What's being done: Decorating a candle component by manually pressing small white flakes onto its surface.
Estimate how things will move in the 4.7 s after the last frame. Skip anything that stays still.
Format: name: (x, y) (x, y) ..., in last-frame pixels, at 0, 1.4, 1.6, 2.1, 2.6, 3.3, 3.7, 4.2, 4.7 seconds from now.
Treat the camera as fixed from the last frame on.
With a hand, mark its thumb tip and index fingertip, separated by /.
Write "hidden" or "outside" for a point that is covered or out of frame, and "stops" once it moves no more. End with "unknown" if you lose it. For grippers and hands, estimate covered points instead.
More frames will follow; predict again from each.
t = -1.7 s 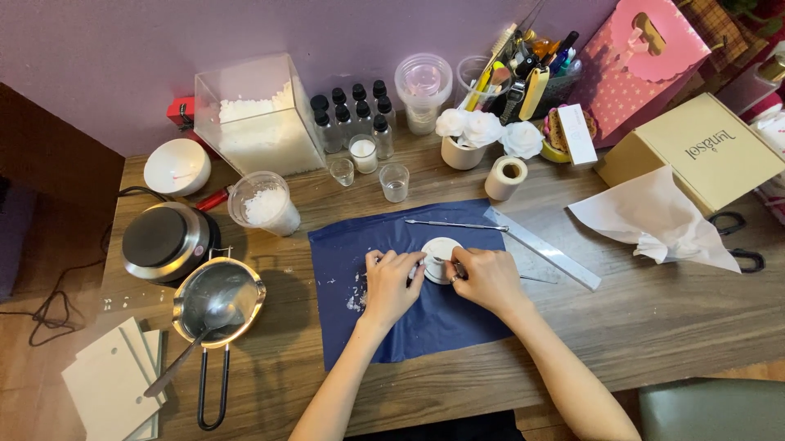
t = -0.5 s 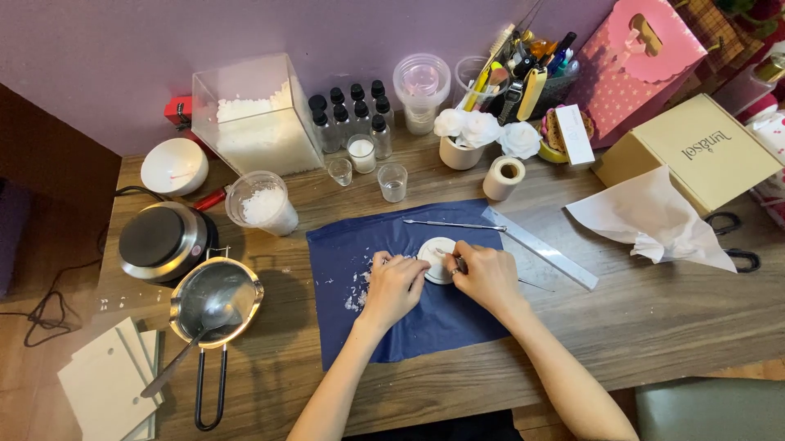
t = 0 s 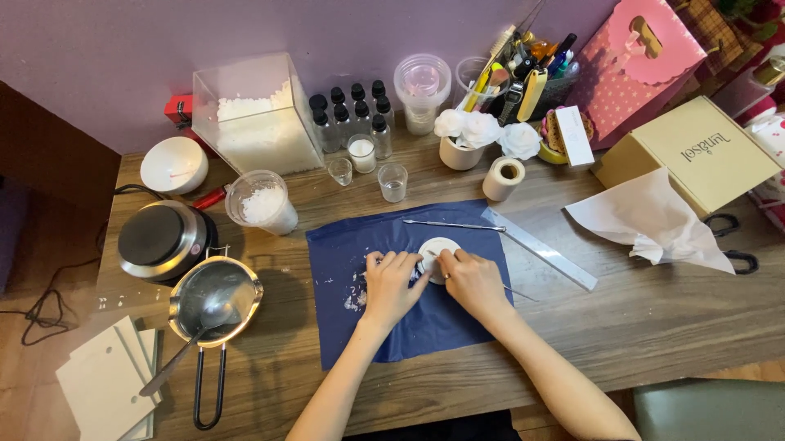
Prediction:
thin metal sculpting tool: (466, 269) (471, 257) (468, 265) (470, 254) (466, 257) (458, 281) (456, 269) (460, 265) (455, 269)
left hand: (427, 271)/(422, 263) (419, 264)/(426, 260) (408, 259)/(411, 259) (397, 275)/(393, 270) (392, 293)/(390, 282) (395, 275)/(401, 264) (401, 257)/(399, 254) (424, 263)/(421, 262) (424, 261)/(421, 263)
right hand: (446, 262)/(448, 267) (463, 257)/(465, 255) (452, 267)/(453, 263) (463, 253)/(467, 251) (456, 255)/(461, 254) (436, 278)/(415, 271) (438, 263)/(433, 264) (447, 259)/(443, 257) (452, 270)/(451, 276)

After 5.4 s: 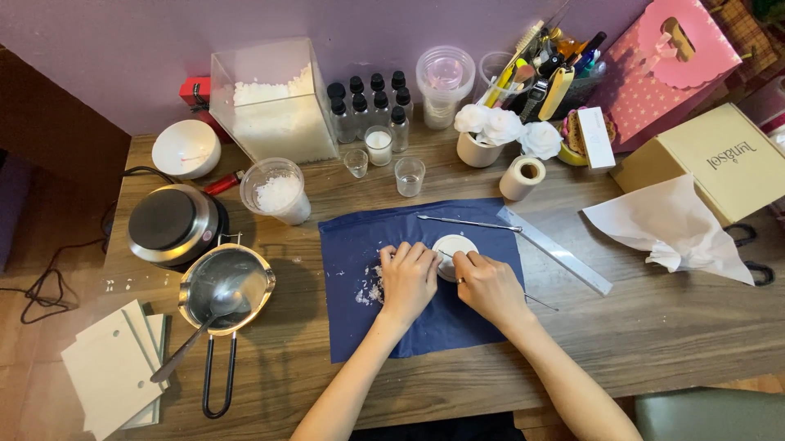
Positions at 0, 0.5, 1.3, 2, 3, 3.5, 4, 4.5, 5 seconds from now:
thin metal sculpting tool: (469, 271) (471, 277) (473, 276) (472, 269) (459, 290) (465, 282) (475, 266) stops
right hand: (472, 273)/(465, 276) (465, 280)/(457, 268) (470, 276)/(462, 279) (472, 273)/(467, 274) (455, 269)/(451, 269) (460, 268)/(457, 272) (467, 270)/(465, 272) (466, 272)/(467, 269) (452, 267)/(448, 259)

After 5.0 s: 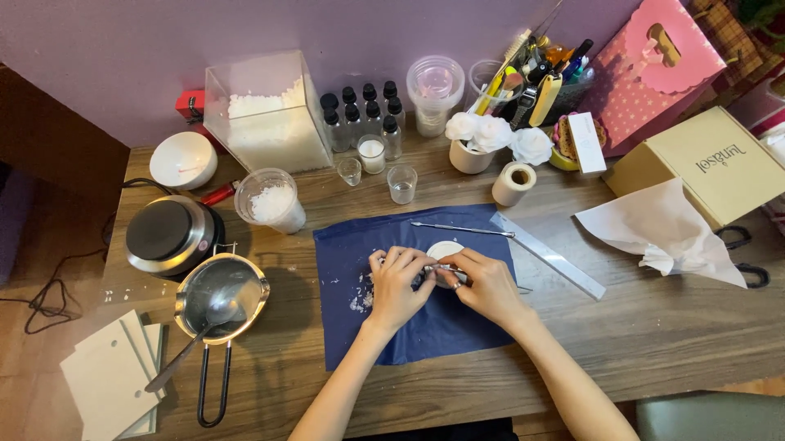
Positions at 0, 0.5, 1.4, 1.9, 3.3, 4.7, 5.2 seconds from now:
right hand: (444, 272)/(440, 265) (441, 272)/(441, 270) (445, 268)/(442, 276) (464, 270)/(456, 258) (473, 277)/(455, 265) (464, 288)/(452, 276) (465, 286)/(451, 272)

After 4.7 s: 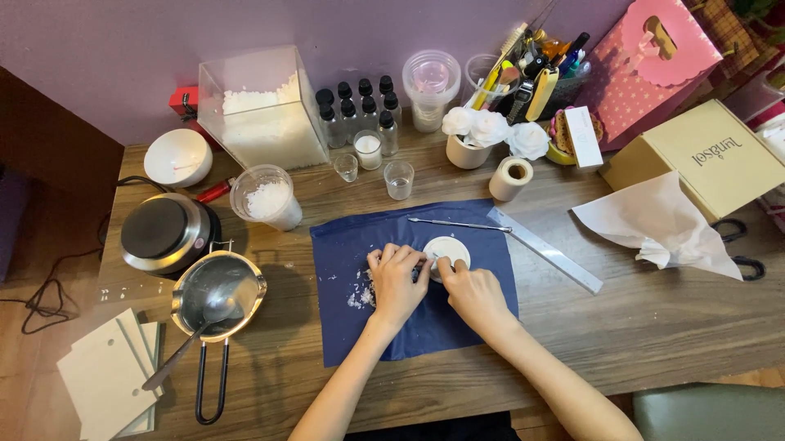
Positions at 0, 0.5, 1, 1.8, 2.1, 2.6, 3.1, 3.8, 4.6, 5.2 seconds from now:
right hand: (462, 283)/(449, 272) (463, 281)/(449, 268) (463, 279)/(447, 265) (445, 266)/(434, 251) (449, 264)/(443, 259) (432, 275)/(425, 254) (449, 256)/(463, 269) (454, 254)/(468, 271) (450, 262)/(465, 270) (445, 265)/(458, 281)

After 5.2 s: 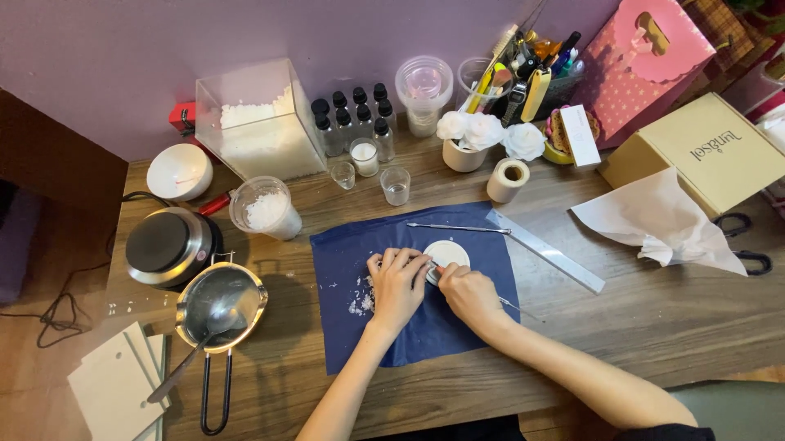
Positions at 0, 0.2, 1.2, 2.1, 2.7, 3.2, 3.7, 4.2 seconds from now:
thin metal sculpting tool: (461, 279) (459, 282) (457, 265) (460, 263) (469, 258) (452, 274) (451, 270) (443, 284)
left hand: (427, 264)/(429, 261) (427, 265)/(430, 262) (429, 268)/(424, 253) (407, 254)/(409, 243) (431, 271)/(432, 262) (424, 261)/(424, 263) stops
right hand: (445, 268)/(458, 283) (444, 268)/(458, 284) (443, 260)/(454, 270) (444, 259)/(445, 262) (463, 260)/(460, 253) (463, 287)/(452, 275) (470, 288)/(449, 263) (455, 281)/(444, 265)

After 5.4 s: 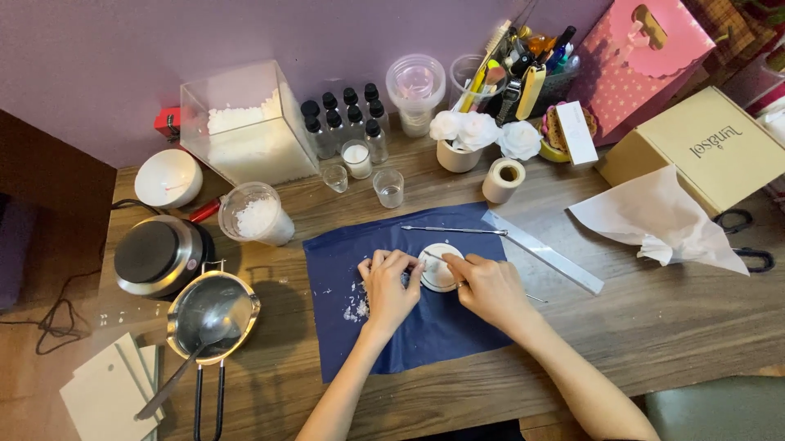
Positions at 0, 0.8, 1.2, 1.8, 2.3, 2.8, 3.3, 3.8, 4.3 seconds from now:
thin metal sculpting tool: (459, 267) (448, 275) (447, 274) (446, 273) (444, 274) (443, 276) hidden hidden hidden
left hand: (421, 268)/(419, 270) (419, 265)/(414, 269) (417, 266)/(424, 262) (418, 265)/(423, 265) (418, 267)/(423, 265) (412, 275)/(423, 263) (490, 302)/(492, 272) (487, 293)/(485, 284) (482, 286)/(481, 281)
right hand: (454, 269)/(447, 262) (456, 285)/(446, 271) (460, 288)/(444, 268) (462, 290)/(443, 268) (463, 293)/(448, 271) (461, 288)/(454, 275) (468, 293)/(466, 292) (465, 283)/(459, 281) (461, 285)/(450, 280)

